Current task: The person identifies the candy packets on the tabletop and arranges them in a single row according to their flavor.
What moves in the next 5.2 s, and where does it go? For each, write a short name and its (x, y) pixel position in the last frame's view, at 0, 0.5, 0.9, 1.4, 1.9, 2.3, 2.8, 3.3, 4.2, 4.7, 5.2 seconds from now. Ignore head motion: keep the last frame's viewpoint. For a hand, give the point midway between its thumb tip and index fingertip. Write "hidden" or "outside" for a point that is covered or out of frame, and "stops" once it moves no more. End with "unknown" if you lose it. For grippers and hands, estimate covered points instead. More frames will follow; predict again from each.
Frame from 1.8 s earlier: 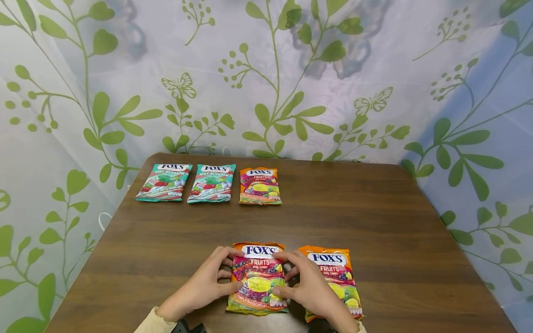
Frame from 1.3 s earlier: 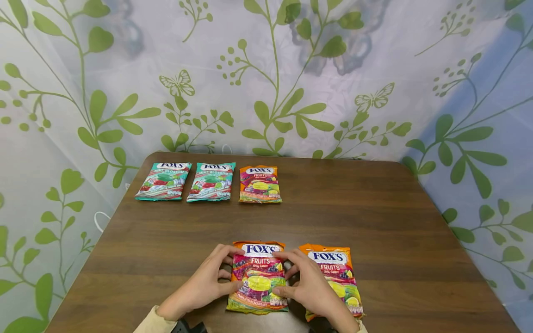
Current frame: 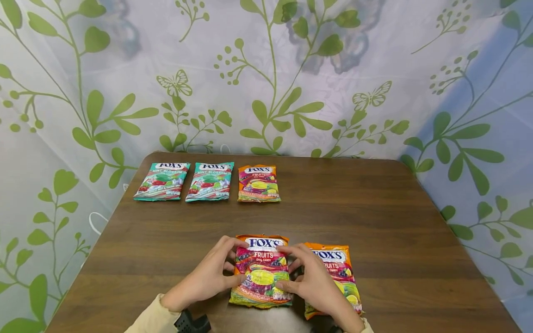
orange Fox's Fruits candy packet: (261, 271) (271, 259) (280, 249) (289, 239) (297, 228) (302, 217) (306, 203) (308, 194) (309, 185) stops
left hand: (252, 263) (261, 251) (269, 243) (279, 232) (286, 220) (292, 211) (297, 196) (301, 187) (302, 178) (298, 180) (298, 181)
right hand: (278, 268) (289, 255) (298, 247) (308, 235) (315, 223) (320, 214) (324, 201) (326, 191) (326, 183) stops

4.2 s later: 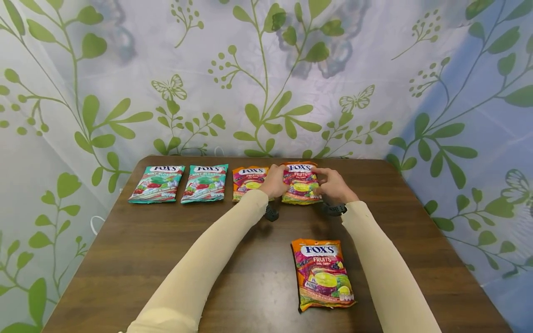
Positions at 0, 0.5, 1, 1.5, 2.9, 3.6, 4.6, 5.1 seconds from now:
left hand: (294, 178) (290, 179) (290, 180) (291, 180) (295, 181) (302, 193) (295, 229) (296, 246)
right hand: (317, 181) (316, 181) (316, 182) (316, 182) (317, 181) (325, 193) (335, 233) (341, 252)

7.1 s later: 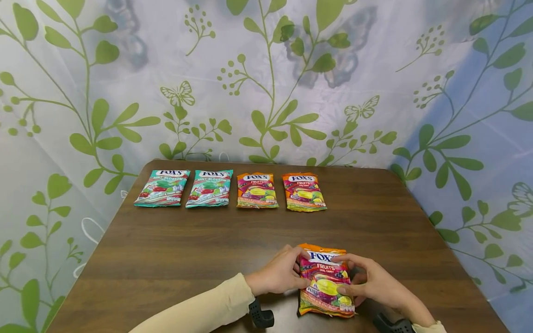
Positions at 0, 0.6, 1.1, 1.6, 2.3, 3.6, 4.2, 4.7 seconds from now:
orange Fox's Fruits candy packet: (326, 281) (328, 274) (332, 262) (338, 242) (339, 221) (345, 194) stops
left hand: (314, 275) (318, 268) (323, 256) (329, 236) (333, 214) (338, 196) stops
right hand: (340, 274) (343, 268) (348, 258) (353, 239) (355, 221) (360, 195) stops

